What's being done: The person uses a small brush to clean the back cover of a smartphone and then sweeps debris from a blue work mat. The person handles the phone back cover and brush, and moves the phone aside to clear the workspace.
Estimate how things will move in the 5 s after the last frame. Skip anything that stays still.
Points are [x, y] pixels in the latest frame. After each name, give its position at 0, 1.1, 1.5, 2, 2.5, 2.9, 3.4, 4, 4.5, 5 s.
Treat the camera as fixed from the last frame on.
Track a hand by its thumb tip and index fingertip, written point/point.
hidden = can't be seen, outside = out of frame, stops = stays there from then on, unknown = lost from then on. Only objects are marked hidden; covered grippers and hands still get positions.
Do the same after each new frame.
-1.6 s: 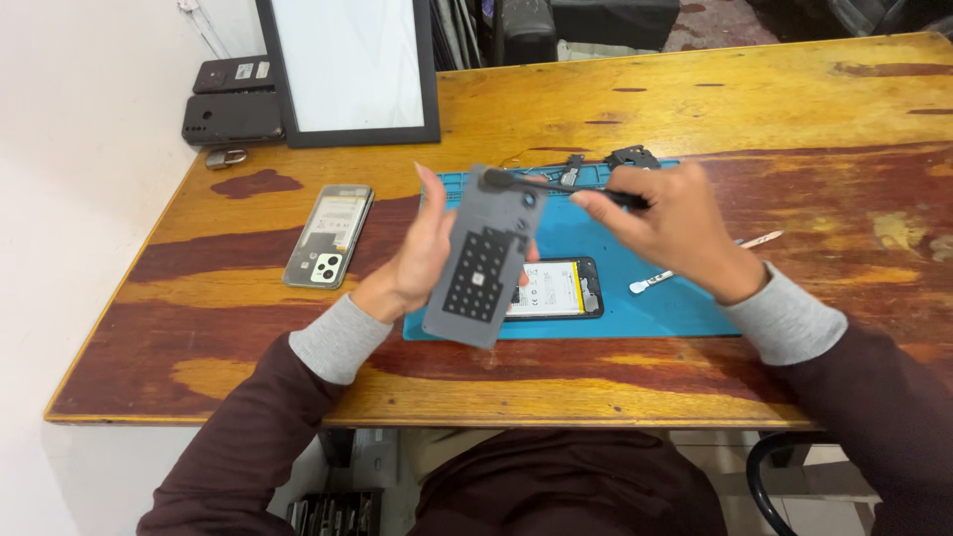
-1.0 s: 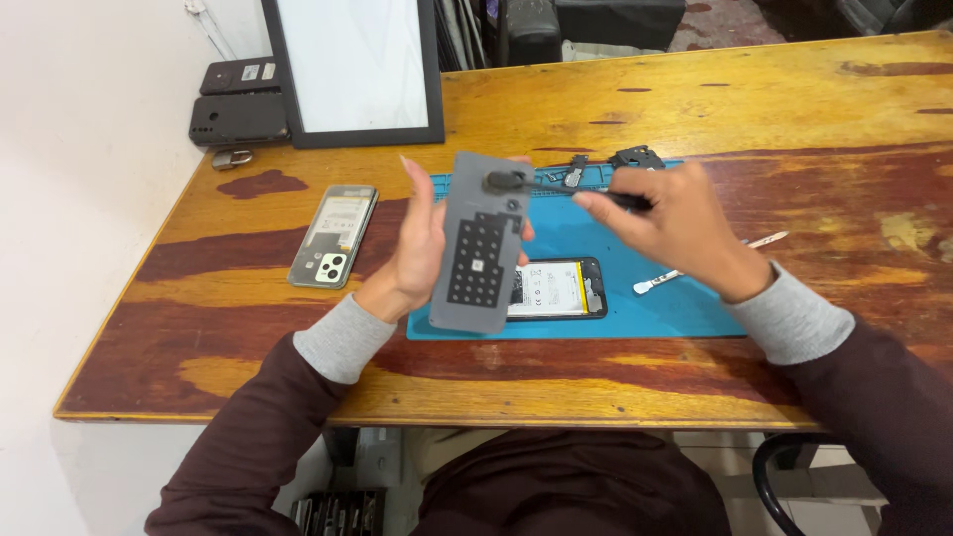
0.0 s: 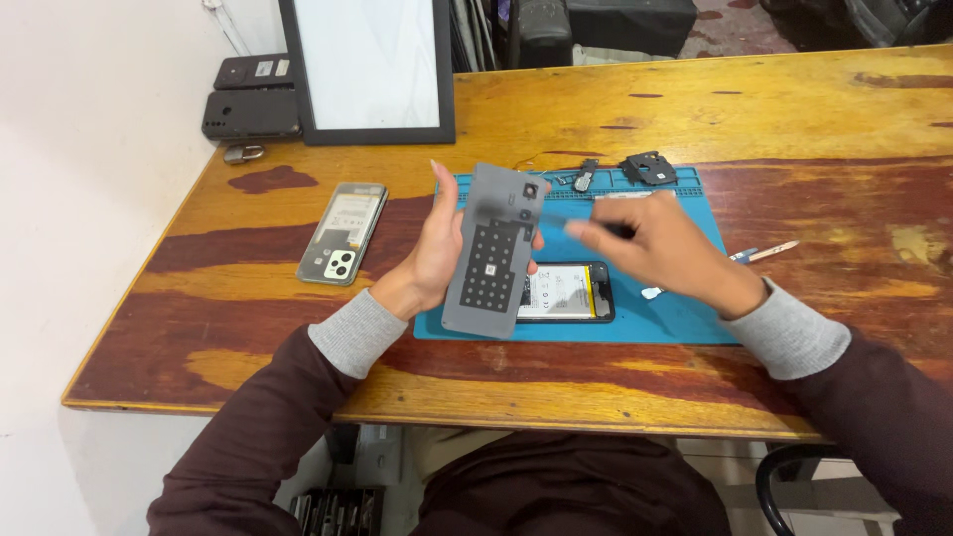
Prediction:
phone back cover: [496, 252] [463, 290] [458, 284] [464, 286] [463, 285] [463, 286] stops
small black cleaning brush: [558, 222] [561, 256] [557, 273] [588, 259] [570, 260] [584, 254] [580, 254] [562, 261] [546, 247] [556, 243]
left hand: [434, 167]/[537, 196] [464, 187]/[516, 282] [458, 183]/[535, 260] [469, 186]/[546, 258] [472, 183]/[545, 270] [469, 184]/[544, 276] stops
right hand: [579, 231]/[604, 244] [577, 260]/[602, 261] [584, 272]/[603, 276] [613, 270]/[631, 271] [591, 260]/[609, 270] [607, 255]/[621, 263] [595, 247]/[613, 257] [583, 251]/[600, 260] [574, 264]/[588, 271] [575, 246]/[591, 259]

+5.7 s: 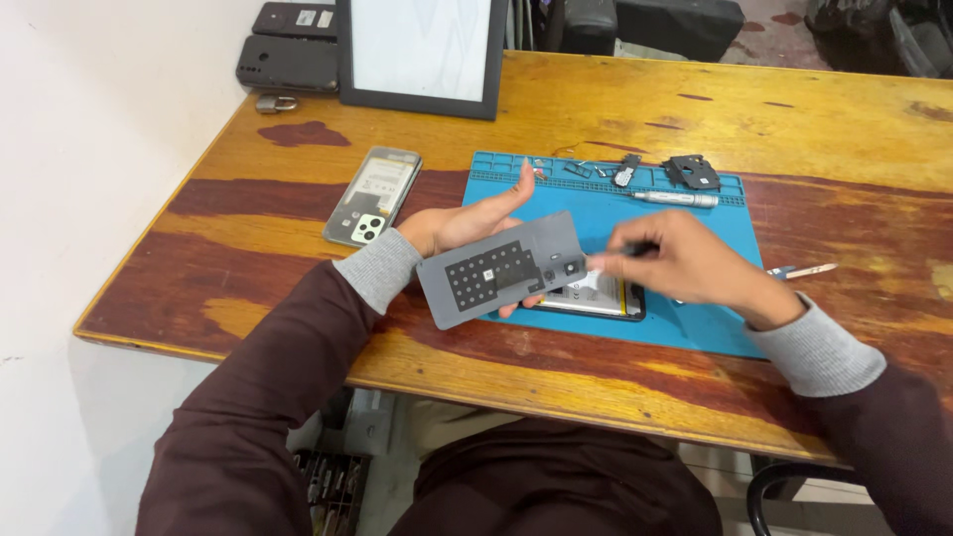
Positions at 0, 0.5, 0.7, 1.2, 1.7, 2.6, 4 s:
small black cleaning brush: [581, 262] [580, 262] [566, 279] [558, 276] [546, 283] [511, 262] [536, 279]
left hand: [522, 166]/[556, 268] [525, 166]/[548, 261] [523, 164]/[558, 270] [522, 165]/[552, 269] [523, 167]/[548, 262] [550, 190]/[565, 271] [544, 183]/[559, 270]
right hand: [596, 255]/[607, 270] [588, 264]/[597, 270] [581, 270]/[598, 279] [569, 268]/[589, 276] [561, 279]/[583, 288] [531, 277]/[560, 279] [541, 289]/[568, 293]

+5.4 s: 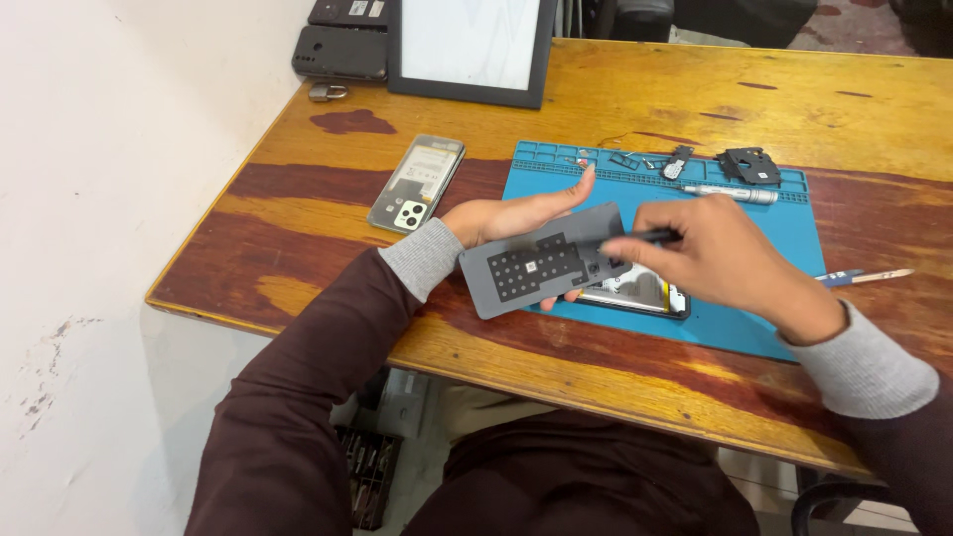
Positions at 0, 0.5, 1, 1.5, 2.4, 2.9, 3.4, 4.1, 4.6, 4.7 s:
phone back cover: [543, 261] [541, 257] [544, 258] [544, 258] [542, 259] [542, 260] [540, 263] [536, 261] [516, 273] [500, 272]
small black cleaning brush: [610, 244] [596, 249] [616, 255] [619, 259] [619, 229] [626, 218] [627, 216] [645, 244] [632, 268] [625, 227]
left hand: [588, 168]/[605, 249] [586, 170]/[600, 241] [589, 167]/[606, 266] [590, 172]/[604, 265] [583, 173]/[610, 269] [584, 167]/[621, 256] [583, 172]/[617, 259] [570, 169]/[616, 265] [579, 188]/[605, 292] [585, 192]/[599, 294]
right hand: [613, 260]/[639, 261] [616, 261]/[637, 258] [632, 256]/[656, 263] [631, 262]/[657, 272] [638, 253]/[664, 265] [646, 245]/[678, 257] [651, 242]/[683, 249] [664, 255]/[689, 257] [651, 270]/[677, 270] [650, 252]/[676, 256]

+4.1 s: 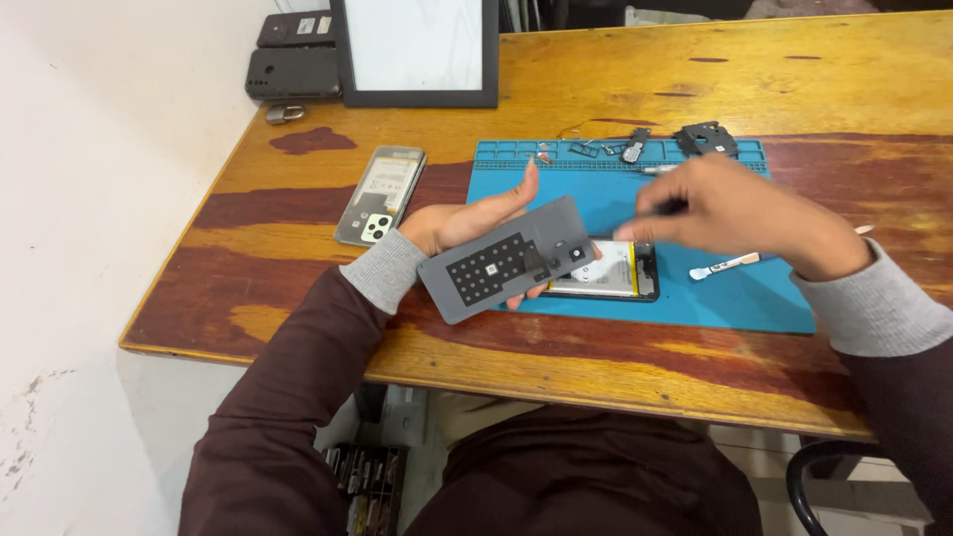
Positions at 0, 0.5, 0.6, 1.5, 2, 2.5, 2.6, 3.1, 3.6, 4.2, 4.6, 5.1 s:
phone back cover: [505, 261] [484, 274] [468, 275] [467, 281] [468, 281] [465, 284] [466, 285] [464, 283] [467, 279] [467, 279] [466, 259] [508, 225]
small black cleaning brush: [610, 232] [600, 257] [589, 218] [600, 267] [604, 248] [605, 248] [613, 256] [606, 243] [614, 235] [620, 244] [635, 232] [634, 233]
left hand: [526, 166]/[585, 256] [535, 184]/[575, 284] [543, 188]/[568, 287] [545, 185]/[556, 298] [544, 184]/[559, 299] [540, 185]/[560, 303] [540, 186]/[559, 303] [537, 179]/[558, 300] [538, 177]/[558, 304] [531, 170]/[560, 300] [519, 159]/[563, 250] [528, 145]/[527, 161]
right hand: [629, 242]/[655, 242] [617, 258]/[644, 256] [615, 241]/[641, 242] [610, 266]/[632, 266] [625, 255]/[646, 253] [634, 253]/[671, 258] [632, 259]/[661, 262] [625, 253]/[646, 253] [633, 251]/[655, 258] [637, 245]/[672, 257] [651, 243]/[699, 255] [650, 242]/[698, 259]

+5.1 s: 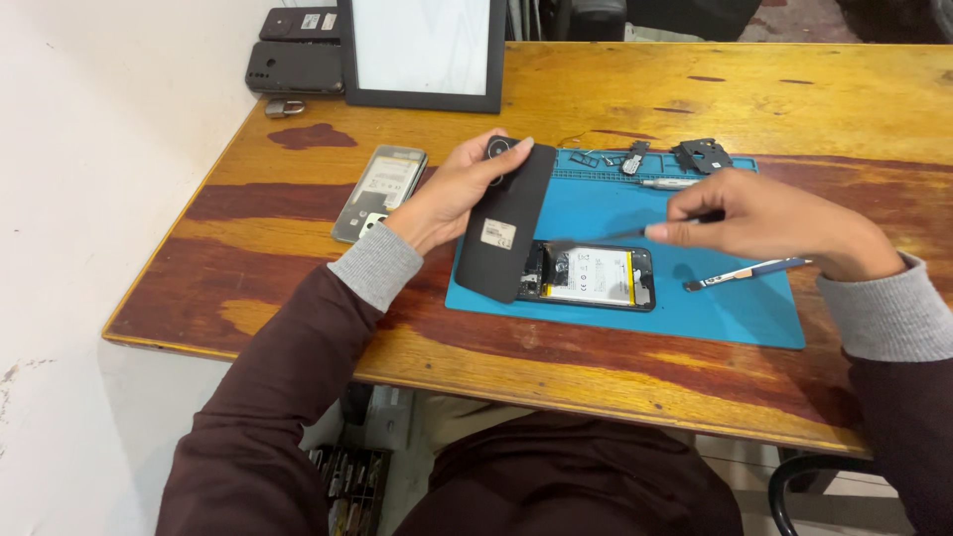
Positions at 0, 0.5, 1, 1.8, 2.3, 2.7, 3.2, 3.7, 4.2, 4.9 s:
phone back cover: [506, 220] [528, 236] [533, 244] [527, 236] [529, 234] [535, 236] [524, 234] [525, 232] [524, 241] [537, 226]
small black cleaning brush: [633, 232] [619, 200] [619, 178] [604, 227] [599, 216] [589, 222] [581, 217] [622, 200] [609, 203] [608, 184]
left hand: [529, 140]/[527, 156] [500, 113]/[588, 144] [490, 121]/[589, 167] [506, 120]/[583, 150] [491, 117]/[574, 144] [497, 114]/[584, 149] [475, 111]/[578, 150] [495, 113]/[579, 151] [512, 117]/[579, 160] [500, 122]/[580, 156]
right hand: [648, 241]/[695, 259] [640, 219]/[673, 240] [635, 212]/[675, 236] [631, 228]/[651, 241] [621, 229]/[645, 234] [622, 230]/[637, 230] [609, 233]/[621, 237] [634, 215]/[646, 226] [626, 214]/[646, 229] [627, 198]/[645, 213]

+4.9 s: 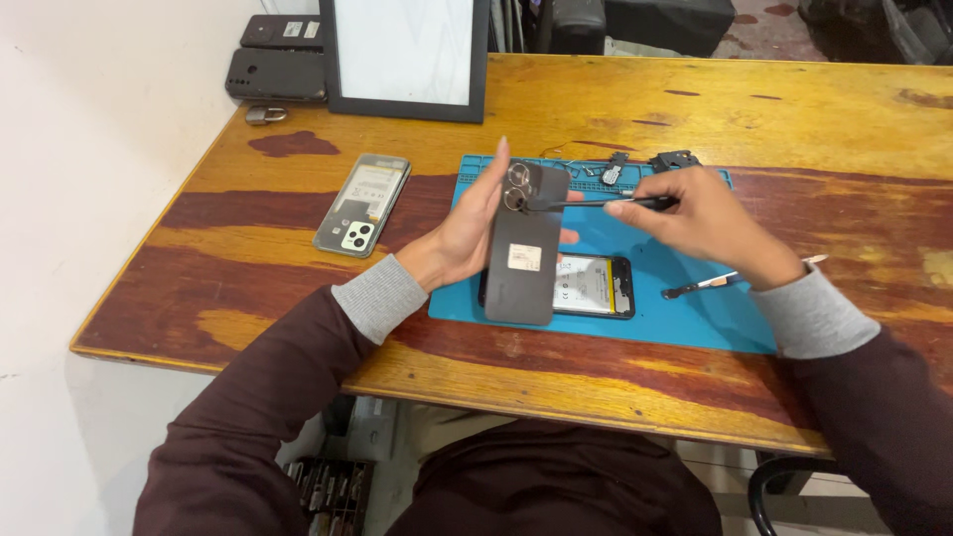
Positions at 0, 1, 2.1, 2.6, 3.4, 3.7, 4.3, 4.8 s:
phone back cover: [527, 243] [516, 236] [523, 238] [530, 243] [534, 267] [530, 254] [531, 252] [530, 228]
small black cleaning brush: [596, 204] [591, 212] [611, 227] [617, 224] [596, 215] [591, 213] [597, 215] [576, 215]
left hand: [494, 142]/[569, 177] [481, 140]/[557, 163] [484, 144]/[563, 169] [488, 149]/[572, 162] [500, 156]/[595, 172] [490, 146]/[586, 158] [483, 150]/[580, 151] [465, 155]/[540, 116]
right hand: [614, 219]/[630, 233] [606, 231]/[619, 237] [627, 244]/[644, 261] [635, 233]/[662, 245] [622, 225]/[635, 231] [615, 225]/[664, 262] [616, 225]/[666, 268] [594, 232]/[641, 282]

